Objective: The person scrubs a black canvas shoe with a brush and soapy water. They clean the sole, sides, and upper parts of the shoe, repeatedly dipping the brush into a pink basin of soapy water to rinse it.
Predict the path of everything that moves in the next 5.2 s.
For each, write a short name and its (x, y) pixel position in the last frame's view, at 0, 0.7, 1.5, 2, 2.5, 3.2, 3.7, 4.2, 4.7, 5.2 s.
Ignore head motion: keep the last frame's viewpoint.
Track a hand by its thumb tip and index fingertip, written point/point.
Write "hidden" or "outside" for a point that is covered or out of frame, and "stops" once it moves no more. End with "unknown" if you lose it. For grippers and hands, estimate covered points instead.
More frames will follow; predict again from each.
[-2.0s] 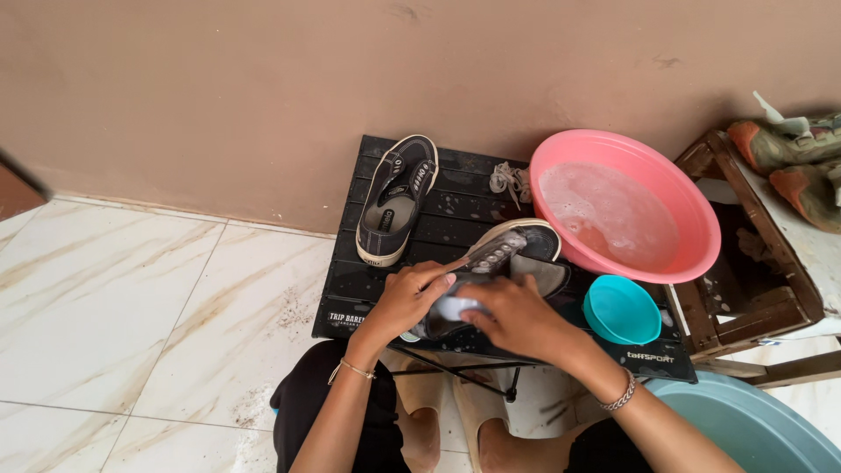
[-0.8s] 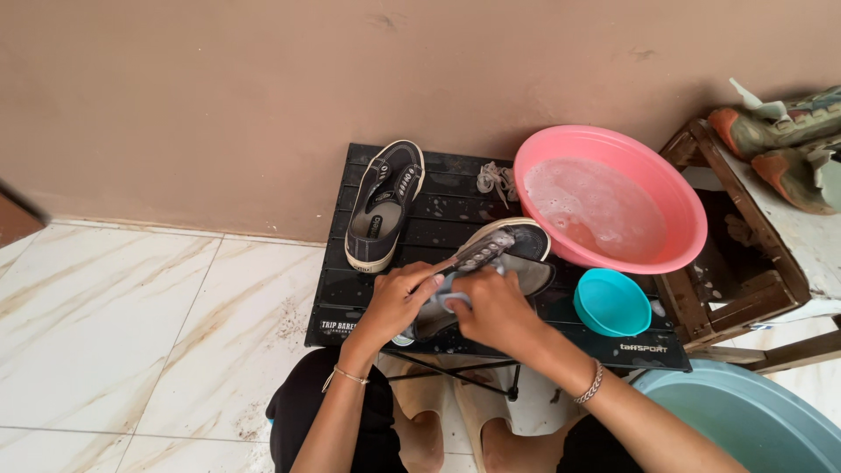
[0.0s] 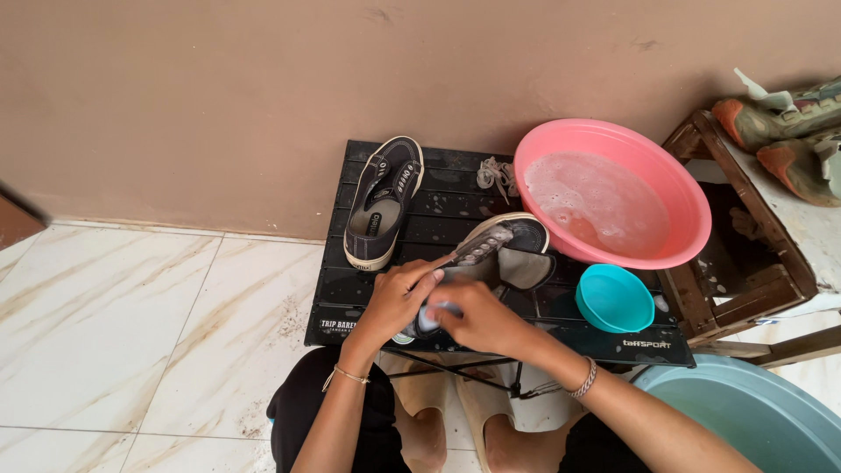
pale blue scrub brush: (439, 313) (452, 291) (468, 284) (442, 296) (462, 281) (436, 313) (463, 288) (440, 314) (466, 283) (443, 314)
right hand: (437, 312)/(424, 314) (443, 299)/(444, 302) (470, 293)/(465, 291) (439, 305)/(436, 306) (461, 291)/(466, 289) (422, 326)/(421, 325) (476, 299)/(467, 285) (436, 325)/(426, 318) (481, 296)/(473, 280) (445, 319)/(425, 316)

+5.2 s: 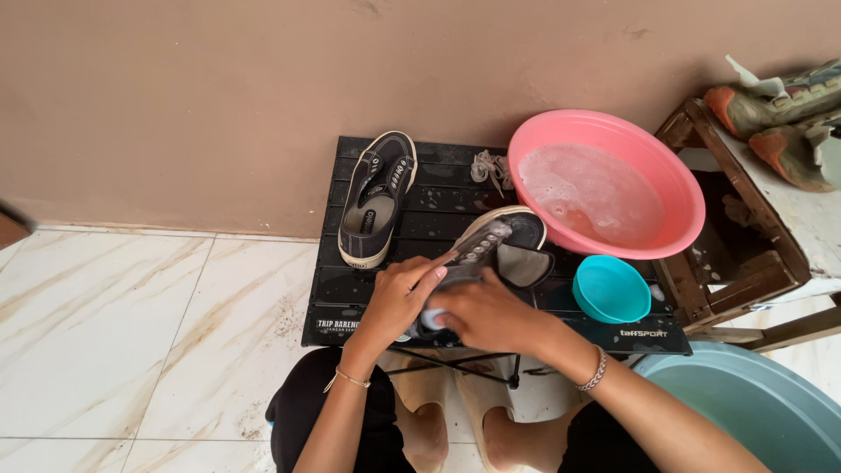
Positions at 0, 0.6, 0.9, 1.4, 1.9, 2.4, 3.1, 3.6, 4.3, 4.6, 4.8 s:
black canvas shoe: (473, 269) (474, 272) (474, 272) (475, 273) (471, 273) (472, 273) (471, 271) (469, 273) (474, 298) stops
pale blue scrub brush: (440, 313) (444, 304) (455, 289) (436, 311) (436, 319) (431, 317) (436, 302) (469, 285) (503, 242) (495, 277) (491, 292)
left hand: (441, 266)/(456, 249) (443, 268)/(453, 250) (445, 267)/(456, 249) (445, 267)/(456, 253) (445, 269)/(457, 253) (443, 266)/(455, 251) (443, 266)/(455, 250) (446, 267)/(459, 249) (462, 286)/(446, 267) (449, 282)/(444, 266) (447, 283)/(445, 267)
right hand: (442, 317)/(422, 315) (443, 312)/(423, 280) (460, 299)/(449, 278) (428, 323)/(423, 325) (433, 316)/(405, 316) (418, 321)/(417, 326) (433, 293)/(438, 304) (470, 298)/(479, 288) (519, 219)/(517, 246) (492, 256)/(511, 264) (486, 264)/(505, 268)

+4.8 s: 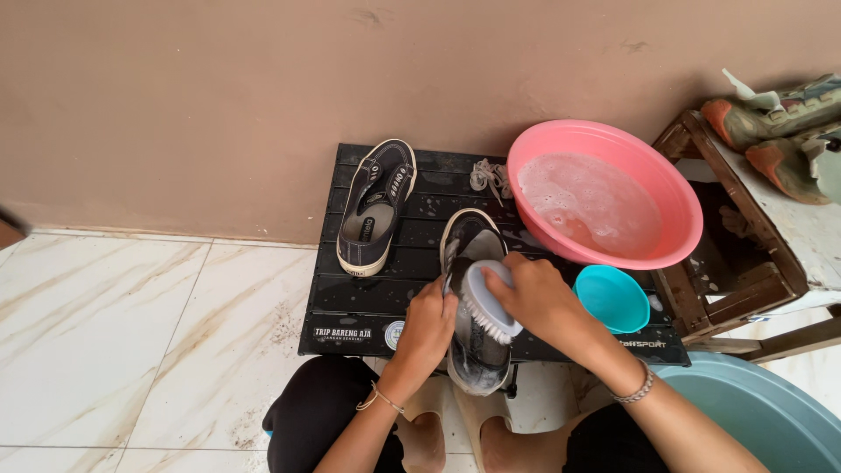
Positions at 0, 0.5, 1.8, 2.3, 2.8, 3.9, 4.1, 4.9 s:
pale blue scrub brush: (490, 300) (462, 282) (463, 276) (463, 279) (473, 295) (470, 290) (485, 311) (490, 305)
left hand: (445, 290)/(444, 274) (447, 292)/(442, 276) (456, 297)/(444, 276) (459, 297)/(450, 277) (455, 295)/(446, 271) (459, 298)/(444, 265) (458, 296)/(444, 266) (476, 248)/(475, 242)
right hand: (485, 272)/(504, 276) (465, 258)/(468, 255) (473, 259)/(469, 251) (465, 262)/(466, 255) (456, 276)/(469, 269) (464, 266)/(472, 279) (475, 295)/(483, 308) (474, 295)/(487, 295)

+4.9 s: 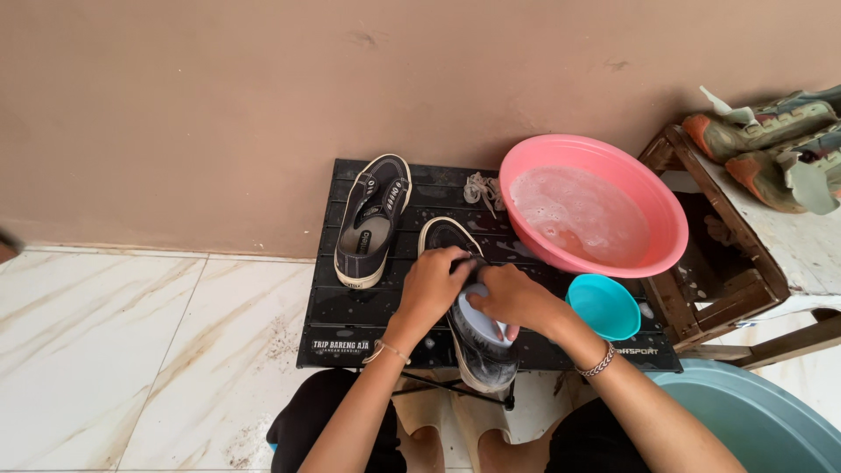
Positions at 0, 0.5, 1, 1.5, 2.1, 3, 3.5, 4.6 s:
pale blue scrub brush: (485, 315) (499, 307) (477, 292) (465, 280) (467, 286) (486, 299) (467, 290) (469, 323)
left hand: (470, 259)/(469, 253) (434, 229)/(430, 231) (458, 263)/(456, 230) (456, 281)/(444, 226) (452, 284)/(439, 227) (455, 283)/(443, 228) (454, 286)/(440, 229) (439, 282)/(450, 225)
right hand: (469, 305)/(481, 305) (490, 282)/(497, 274) (464, 265)/(459, 248) (474, 264)/(457, 252) (472, 265)/(467, 259) (461, 286)/(473, 272) (469, 266)/(464, 260) (452, 298)/(453, 282)

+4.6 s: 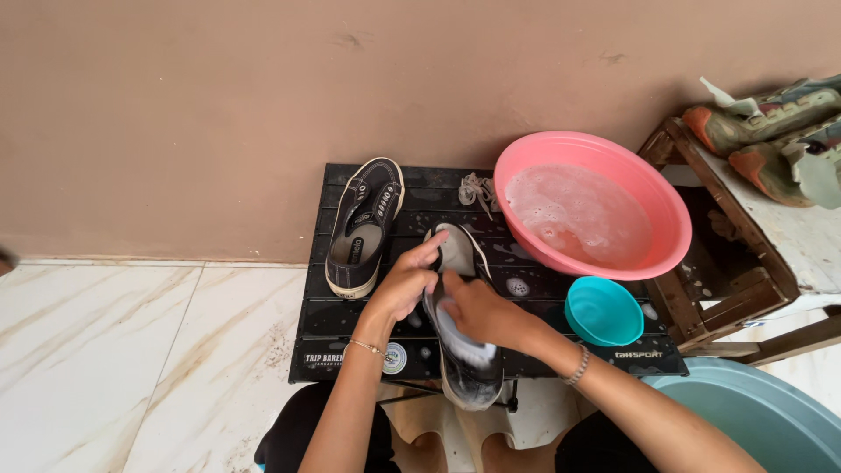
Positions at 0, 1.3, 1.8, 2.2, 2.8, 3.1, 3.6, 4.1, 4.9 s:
black canvas shoe: (464, 317) (465, 317) (467, 318) (466, 318) (448, 299) (450, 299) stops
pale blue scrub brush: (465, 331) (461, 318) (459, 303) (478, 323) (474, 297) (465, 317) (473, 325) (473, 321) (475, 315)
left hand: (433, 290)/(444, 230) (433, 240)/(442, 234) (435, 237)/(443, 236) (454, 266)/(448, 246) (439, 287)/(439, 257) (459, 300)/(461, 265) (475, 302)/(471, 267) (482, 301)/(480, 271) (476, 299)/(479, 269)
right hand: (446, 306)/(448, 289) (461, 293)/(463, 291) (452, 277)/(457, 270) (469, 298)/(482, 316) (455, 297)/(471, 274) (456, 339)/(478, 323) (468, 330)/(486, 317) (469, 328)/(481, 324) (460, 330)/(485, 316)

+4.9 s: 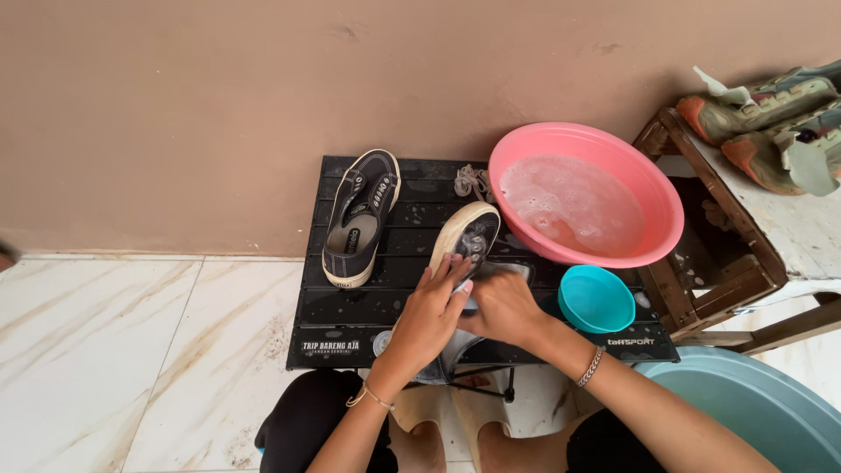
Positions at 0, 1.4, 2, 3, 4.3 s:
pale blue scrub brush: (469, 304) (452, 329) (427, 348) (428, 314) (400, 324)
left hand: (469, 287)/(472, 258) (462, 282)/(471, 256) (458, 275)/(470, 258) (446, 269)/(460, 253) (446, 269)/(466, 254)
right hand: (455, 318)/(479, 304) (456, 340)/(453, 339) (426, 362)/(418, 365) (427, 312)/(423, 308) (391, 330)/(391, 319)

